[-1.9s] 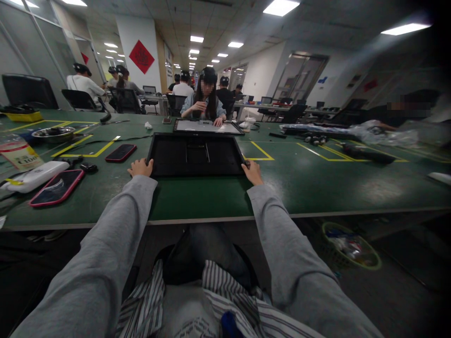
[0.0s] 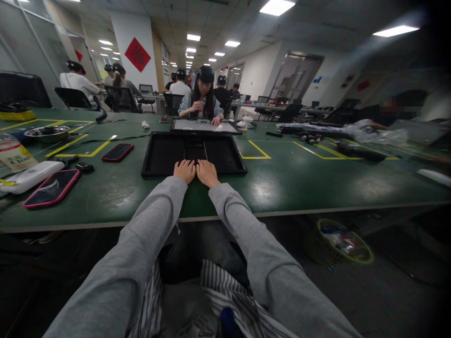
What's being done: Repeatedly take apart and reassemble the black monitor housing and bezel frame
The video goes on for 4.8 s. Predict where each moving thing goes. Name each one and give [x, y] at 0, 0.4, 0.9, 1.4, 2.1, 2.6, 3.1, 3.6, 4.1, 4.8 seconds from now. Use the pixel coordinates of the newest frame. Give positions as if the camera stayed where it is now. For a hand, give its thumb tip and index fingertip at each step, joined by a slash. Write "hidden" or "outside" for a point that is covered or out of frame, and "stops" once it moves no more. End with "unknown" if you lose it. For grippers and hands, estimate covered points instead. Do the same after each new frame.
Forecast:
black monitor bezel frame: [194, 153] [194, 153] [194, 152] [196, 132] [195, 147] [195, 151] stops
left hand: [195, 167]/[196, 161] [190, 166]/[193, 163] [151, 161]/[147, 159] [144, 151]/[141, 144] [147, 159]/[146, 154] [148, 162]/[147, 160] stops
right hand: [197, 165]/[198, 160] [200, 165]/[199, 162] [242, 164]/[245, 158] [251, 157]/[255, 148] [244, 161]/[245, 155] [242, 164]/[243, 158] stops

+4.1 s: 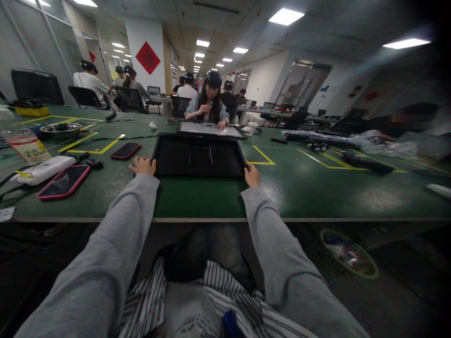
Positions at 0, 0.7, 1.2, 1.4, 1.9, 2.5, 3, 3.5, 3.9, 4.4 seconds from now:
black monitor bezel frame: [200, 154] [200, 155] [200, 155] [200, 155] [201, 156] [200, 155] [199, 155] [207, 126] [201, 143] [201, 152]
left hand: [155, 161]/[153, 161] [155, 160]/[154, 162] [155, 160]/[152, 162] [155, 160]/[152, 162] [156, 161]/[153, 162] [156, 160]/[153, 161] [156, 162]/[154, 163] [152, 148]/[147, 139] [153, 155]/[153, 150] [155, 160]/[156, 159]
right hand: [246, 169]/[246, 164] [246, 169]/[247, 164] [246, 169]/[247, 164] [246, 169]/[247, 164] [246, 169]/[247, 164] [247, 170]/[247, 164] [246, 170]/[246, 164] [261, 161]/[270, 149] [251, 166]/[255, 155] [247, 168]/[247, 160]

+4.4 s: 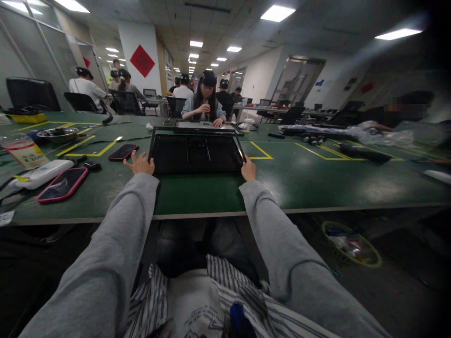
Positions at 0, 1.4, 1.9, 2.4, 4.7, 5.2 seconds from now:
black monitor housing: [197, 153] [197, 154] [233, 157] [242, 156] [224, 162] [219, 161]
black monitor bezel frame: [197, 149] [197, 153] [233, 156] [242, 155] [224, 161] [219, 160]
left hand: [151, 159]/[152, 158] [153, 162]/[150, 156] [189, 155]/[190, 157] [174, 160]/[177, 157] [182, 158]/[179, 155] unknown
right hand: [244, 163]/[244, 155] [244, 165]/[244, 157] [208, 156]/[207, 151] [197, 163]/[197, 160] [173, 180]/[174, 174] [216, 169]/[217, 162]

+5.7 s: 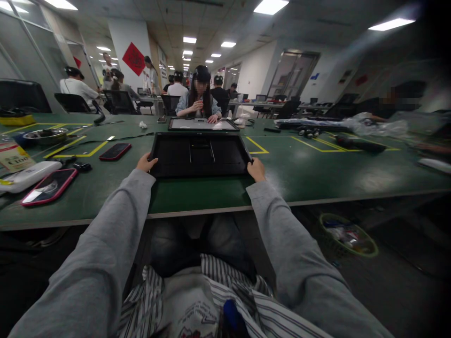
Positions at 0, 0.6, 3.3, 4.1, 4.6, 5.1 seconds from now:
left hand: [158, 159]/[156, 154] [154, 154]/[150, 145] [153, 156]/[153, 153] [154, 156]/[154, 155] [156, 162]/[154, 160] [156, 163]/[152, 160]

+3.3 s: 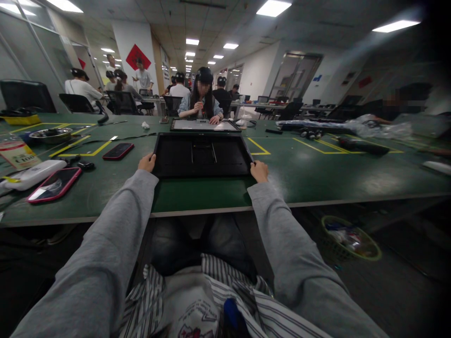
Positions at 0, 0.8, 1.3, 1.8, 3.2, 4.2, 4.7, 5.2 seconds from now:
black monitor housing: [203, 155] [203, 155] [203, 155] [203, 155] [203, 155] [203, 155] [235, 150] [247, 145]
black monitor bezel frame: [203, 154] [203, 154] [202, 154] [203, 154] [203, 154] [203, 154] [235, 149] [247, 144]
left hand: [156, 156]/[155, 153] [156, 156]/[156, 155] [158, 162]/[156, 160] [158, 163]/[155, 159] [159, 162]/[157, 160] [158, 163]/[155, 160] [190, 155]/[191, 157] [172, 159]/[174, 159]
right hand: [253, 164]/[253, 164] [252, 164]/[253, 163] [252, 164]/[253, 164] [253, 164]/[255, 161] [253, 164]/[254, 161] [254, 161]/[259, 156] [196, 163]/[196, 157] [222, 162]/[227, 155]

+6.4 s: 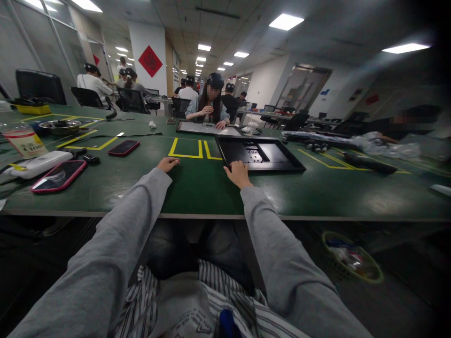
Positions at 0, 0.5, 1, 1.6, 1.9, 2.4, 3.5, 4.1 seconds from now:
black monitor housing: [258, 154] [241, 160] [235, 159] [197, 155] stops
black monitor bezel frame: [258, 153] [240, 159] [235, 158] [197, 154] [197, 150] [205, 128] [197, 155] [199, 156]
left hand: [181, 161]/[181, 161] [190, 160]/[187, 157] [197, 163]/[190, 155] [149, 159]/[144, 154] [148, 155]/[146, 151] [146, 146]/[140, 136] [151, 158]/[147, 154] [152, 160]/[149, 157]
right hand: [225, 167]/[229, 168] [199, 174]/[201, 169] [278, 176]/[284, 172] [242, 168]/[245, 164] [246, 167]/[247, 159] [262, 159]/[272, 146] [246, 169]/[247, 161] [248, 170]/[249, 163]

